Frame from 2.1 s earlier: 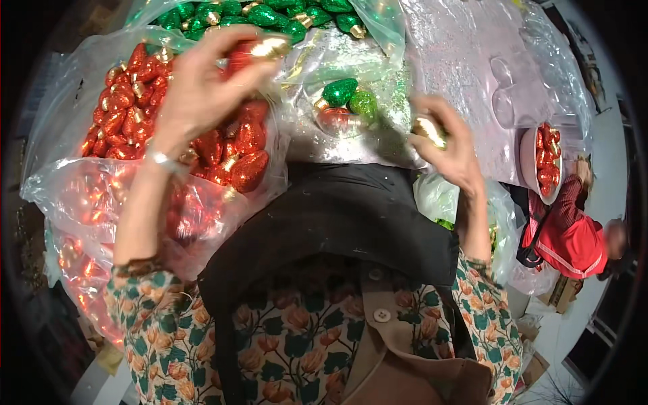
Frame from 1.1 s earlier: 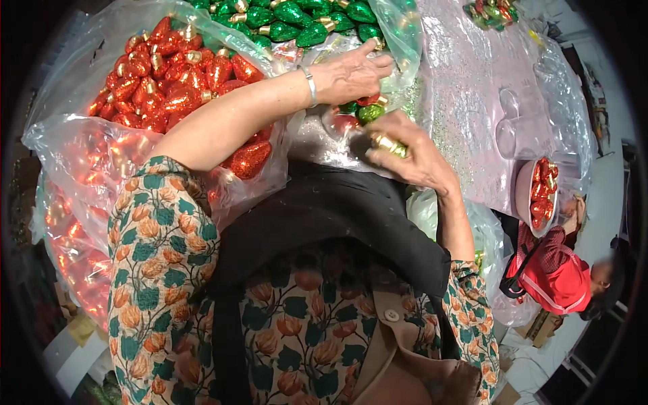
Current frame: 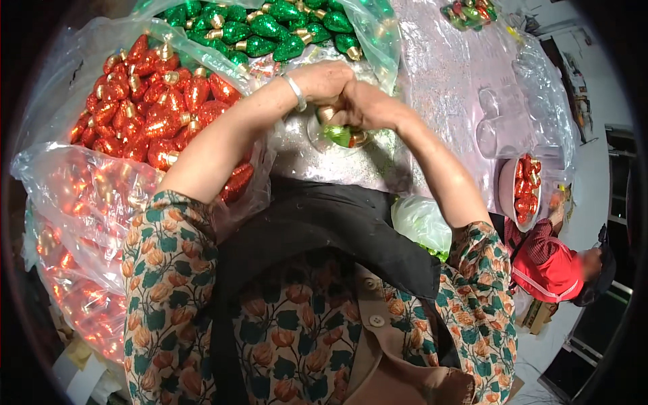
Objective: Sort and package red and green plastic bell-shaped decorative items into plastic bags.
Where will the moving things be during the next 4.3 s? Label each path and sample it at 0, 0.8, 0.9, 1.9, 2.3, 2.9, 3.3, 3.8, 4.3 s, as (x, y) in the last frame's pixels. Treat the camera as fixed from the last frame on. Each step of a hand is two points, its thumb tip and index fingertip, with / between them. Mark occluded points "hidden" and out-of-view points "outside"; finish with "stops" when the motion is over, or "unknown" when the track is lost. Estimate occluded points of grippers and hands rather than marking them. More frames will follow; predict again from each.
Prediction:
clear plastic tub: (336, 132) (339, 122) (341, 123) (342, 125) (342, 125) (342, 125) (342, 125) (352, 139) (352, 139)
dark green glitter bulb ornament: (346, 45) (383, 58) (393, 75) (366, 124) stops
red glitter bulb ornament: hidden hidden hidden hidden hidden (116, 80) (363, 102) (361, 149) (355, 148)
lime glitter bulb ornament: hidden hidden hidden hidden hidden hidden hidden (419, 120) (372, 120)
left hand: (336, 94)/(340, 88) (333, 119)/(344, 96) (333, 121)/(345, 95) (334, 116)/(346, 86) (127, 133)/(118, 118) (127, 90)/(121, 71) (369, 120)/(368, 89) (349, 170)/(362, 144) (339, 166)/(355, 145)
right hand: (330, 120)/(334, 111) (396, 59)/(401, 50) (407, 68)/(413, 58) (372, 137)/(376, 111) (462, 170)/(462, 166) (409, 241)/(414, 239) (407, 246)/(415, 242) (426, 130)/(438, 93) (369, 124)/(364, 93)

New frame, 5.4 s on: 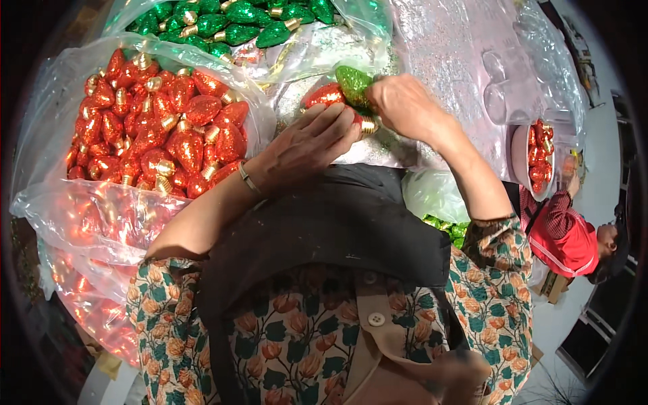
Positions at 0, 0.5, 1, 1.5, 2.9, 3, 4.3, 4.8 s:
clear plastic tub: (346, 111) (344, 113) (339, 111) (345, 112) (338, 109) (342, 108) (485, 8) (499, 0)
red glitter bulb ornament: (354, 122) (346, 125) (343, 119) (350, 125) (328, 110) (338, 109) hidden hidden
lime glitter bulb ornament: (354, 86) (349, 94) (344, 74) (372, 101) hidden hidden hidden hidden
left hand: (333, 143)/(356, 122) (329, 150)/(348, 131) (327, 147)/(349, 127) (335, 146)/(355, 123) (323, 145)/(341, 122) (326, 145)/(341, 120) (139, 110)/(133, 95) (119, 167)/(116, 163)
right hand: (375, 103)/(381, 99) (370, 76)/(375, 76) (349, 85)/(353, 60) (312, 30)/(308, 14) (307, 85)/(324, 74) (315, 91)/(323, 83) (480, 6)/(496, 5) (515, 72)/(520, 72)

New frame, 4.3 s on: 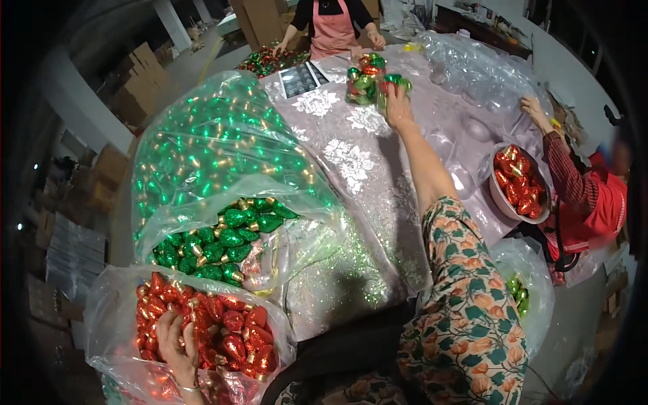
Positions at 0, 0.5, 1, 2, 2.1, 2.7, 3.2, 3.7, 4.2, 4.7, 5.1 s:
clear plastic tub: (393, 96) (396, 76) (396, 76) hidden hidden hidden hidden hidden hidden hidden hidden
clear plastic tub: hidden (438, 143) (400, 235) (325, 283) (325, 283) (325, 283) (325, 283) (325, 283) (325, 283) (322, 291) (324, 289)
red glitter bulb ornament: hidden hidden hidden (243, 356) (235, 353) hidden hidden (300, 303) (296, 302) (301, 289) (299, 281)
dark green glitter bulb ornament: hidden hidden hidden hidden hidden (230, 239) (216, 225) (321, 256) (315, 291) stops
lime glitter bulb ornament: hidden hidden hidden hidden hidden hidden (472, 299) (339, 285) (315, 314) stops
left hand: (189, 330)/(182, 322) (183, 354)/(180, 350) (169, 355)/(154, 333) (255, 366)/(246, 347) (248, 360)/(239, 342) (232, 265)/(231, 244) (222, 248)/(215, 227) (319, 299)/(292, 277) (285, 320)/(279, 308) (290, 315)/(289, 311) (292, 316)/(291, 312)
right hand: (386, 102)/(395, 88) (447, 136)/(451, 130) (392, 231)/(399, 224) (478, 267)/(480, 264) (488, 270)/(490, 268) (464, 318)/(483, 306) (457, 310)/(469, 293) (337, 295)/(340, 271) (364, 297)/(363, 290) (314, 286)/(314, 284) (312, 279)/(306, 269)

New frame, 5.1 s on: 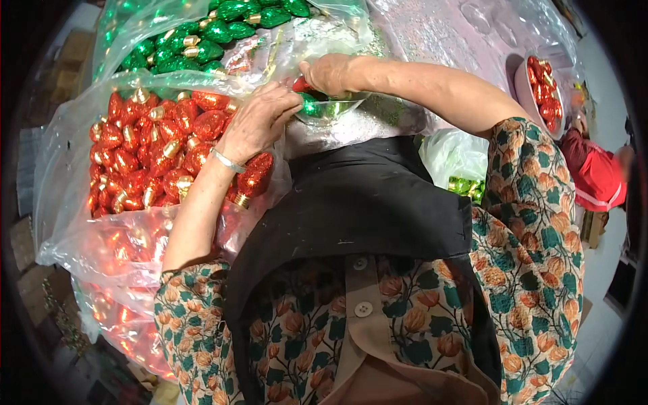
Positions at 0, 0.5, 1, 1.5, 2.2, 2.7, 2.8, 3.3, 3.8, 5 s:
clear plastic tub: (330, 101) (324, 103) (342, 98) (354, 97) (335, 101) (338, 97) stops
red glitter bulb ornament: (303, 85) (305, 86) hidden hidden hidden (317, 83) stops
dark green glitter bulb ornament: hidden hidden hidden hidden hidden hidden hidden hidden (217, 32) (349, 91)
lime glitter bulb ornament: hidden hidden hidden hidden hidden hidden hidden hidden (465, 188) (388, 110)
left hand: (297, 113)/(298, 107) (297, 110)/(298, 104) (309, 115)/(315, 108) (318, 114)/(321, 107) (318, 115)/(322, 106) (170, 154)/(158, 135) (166, 149)/(155, 132) (164, 130)/(152, 130) (211, 40)/(223, 27) (369, 80)/(339, 61)
right hand: (321, 83)/(314, 73) (334, 94)/(323, 87) (329, 81)/(310, 67) (341, 85)/(338, 78) (331, 86)/(331, 86) (469, 63)/(465, 68) (495, 108)/(496, 116) (450, 185)/(451, 179) (456, 185)/(464, 185) (400, 84)/(384, 85)

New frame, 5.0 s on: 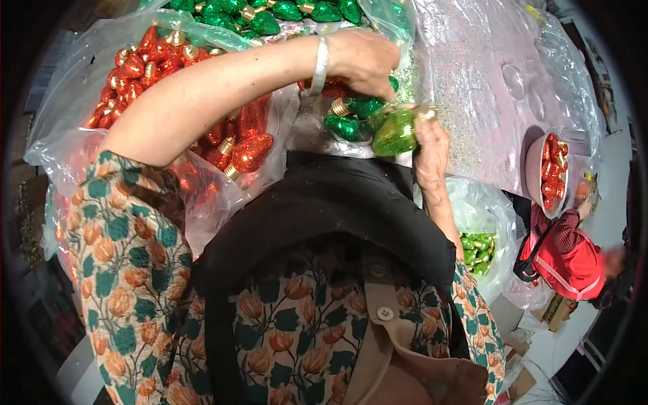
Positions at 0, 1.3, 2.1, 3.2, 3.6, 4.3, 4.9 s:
clear plastic tub: (354, 117) (354, 117) hidden (369, 113) stops
red glitter bulb ornament: hidden (329, 61) hidden (375, 121) stops
dark green glitter bulb ornament: (369, 102) hidden hidden (376, 88) (374, 88) (378, 94) (373, 97)
lime glitter bulb ornament: (398, 133) (368, 145) (371, 142) (435, 115) (418, 111) (418, 111) hidden
left hand: (391, 99)/(370, 71) (379, 91)/(387, 88) (380, 96)/(379, 90) (362, 120)/(366, 106) (373, 142)/(360, 127) (355, 137)/(365, 126) (351, 129)/(356, 126)
right hand: (419, 112)/(403, 108) (364, 148)/(361, 132) (365, 150)/(366, 125) (443, 103)/(443, 105) (441, 59)/(437, 57) (386, 112)/(387, 82) (368, 113)/(349, 84)

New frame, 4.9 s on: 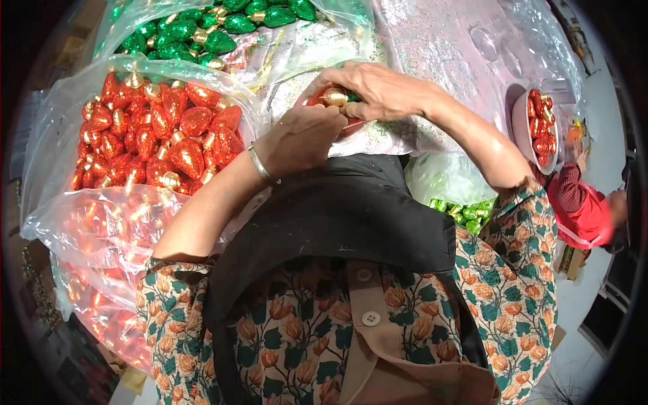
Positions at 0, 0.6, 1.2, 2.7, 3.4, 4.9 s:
clear plastic tub: (341, 109) (344, 108) (349, 105) (347, 114) (339, 117) (336, 128)
dark green glitter bulb ornament: (345, 97) (359, 99) (341, 80) hidden hidden (346, 92)
lime glitter bulb ornament: hidden hidden hidden (348, 96) (330, 98) hidden
left hand: (329, 134)/(333, 129) (329, 131)/(333, 126) (330, 126)/(347, 116) (339, 141)/(351, 126) (333, 146)/(335, 134) (334, 98)/(332, 98)
right hand: (343, 114)/(317, 88) (372, 98)/(371, 86) (364, 102)/(367, 103) (355, 117)/(339, 68) (348, 83)/(352, 77) (351, 116)/(351, 115)

